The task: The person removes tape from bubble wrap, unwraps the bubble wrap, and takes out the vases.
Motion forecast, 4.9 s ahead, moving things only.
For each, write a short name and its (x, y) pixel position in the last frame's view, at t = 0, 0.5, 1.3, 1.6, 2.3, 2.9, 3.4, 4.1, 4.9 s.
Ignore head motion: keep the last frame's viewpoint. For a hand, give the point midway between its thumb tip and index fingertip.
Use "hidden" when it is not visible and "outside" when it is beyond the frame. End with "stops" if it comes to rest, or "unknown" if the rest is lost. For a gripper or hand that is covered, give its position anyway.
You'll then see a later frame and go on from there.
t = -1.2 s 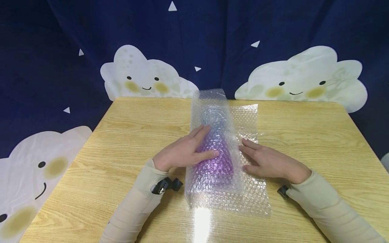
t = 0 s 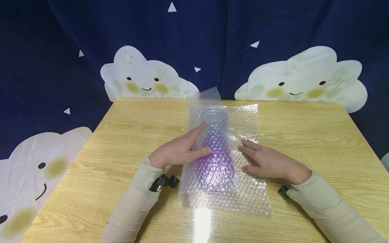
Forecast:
left hand: (211, 135) (213, 136) (208, 135) (206, 137) (204, 139) (202, 138) (199, 137) (198, 139) (204, 145)

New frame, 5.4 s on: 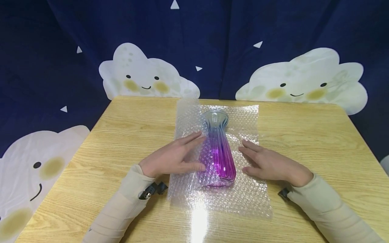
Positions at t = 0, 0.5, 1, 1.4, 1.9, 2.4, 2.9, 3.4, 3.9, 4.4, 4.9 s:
clear bubble wrap sheet: (215, 157) (214, 157) (214, 157) (214, 158) (212, 158) (210, 157) (206, 156) (204, 155) (203, 155) stops
left hand: (208, 151) (206, 152) (206, 153) (199, 157) (189, 155) (181, 151) (171, 150) (164, 154) (159, 158) (156, 159) (159, 159)

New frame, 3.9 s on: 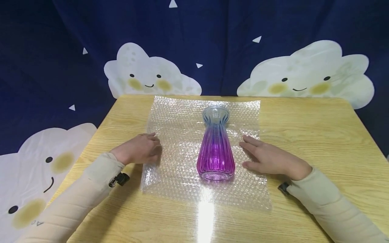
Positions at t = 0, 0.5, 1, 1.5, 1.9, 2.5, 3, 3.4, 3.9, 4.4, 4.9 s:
left hand: (161, 154) (158, 155) (162, 155) (166, 151) (169, 142) (181, 133) (184, 134) (190, 133) (193, 136) unknown

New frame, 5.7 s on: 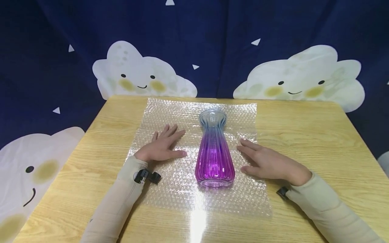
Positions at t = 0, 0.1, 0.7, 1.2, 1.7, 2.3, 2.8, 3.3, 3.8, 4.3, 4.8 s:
right hand: (241, 157) (241, 157) (240, 155) (241, 145) (236, 136) (232, 127) (225, 127) (221, 129) (218, 134) (214, 135) (213, 133)

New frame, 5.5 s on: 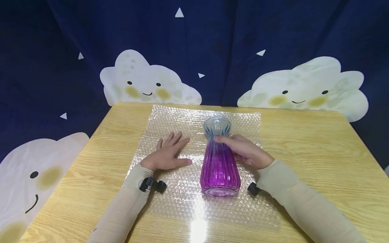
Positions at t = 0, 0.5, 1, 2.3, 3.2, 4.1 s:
right hand: (217, 143) (218, 142) (217, 141) (215, 134) (218, 133) (220, 133)

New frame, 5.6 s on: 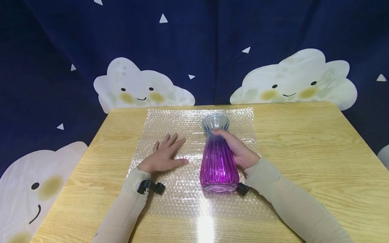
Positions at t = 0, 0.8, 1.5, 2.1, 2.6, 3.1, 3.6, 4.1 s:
purple and blue glass vase: (218, 155) (221, 150) (221, 148) (221, 146) (222, 145) (224, 143) (226, 141) (229, 137)
right hand: (212, 132) (216, 129) (218, 125) (219, 122) (221, 121) (224, 118) (226, 115) (229, 111)

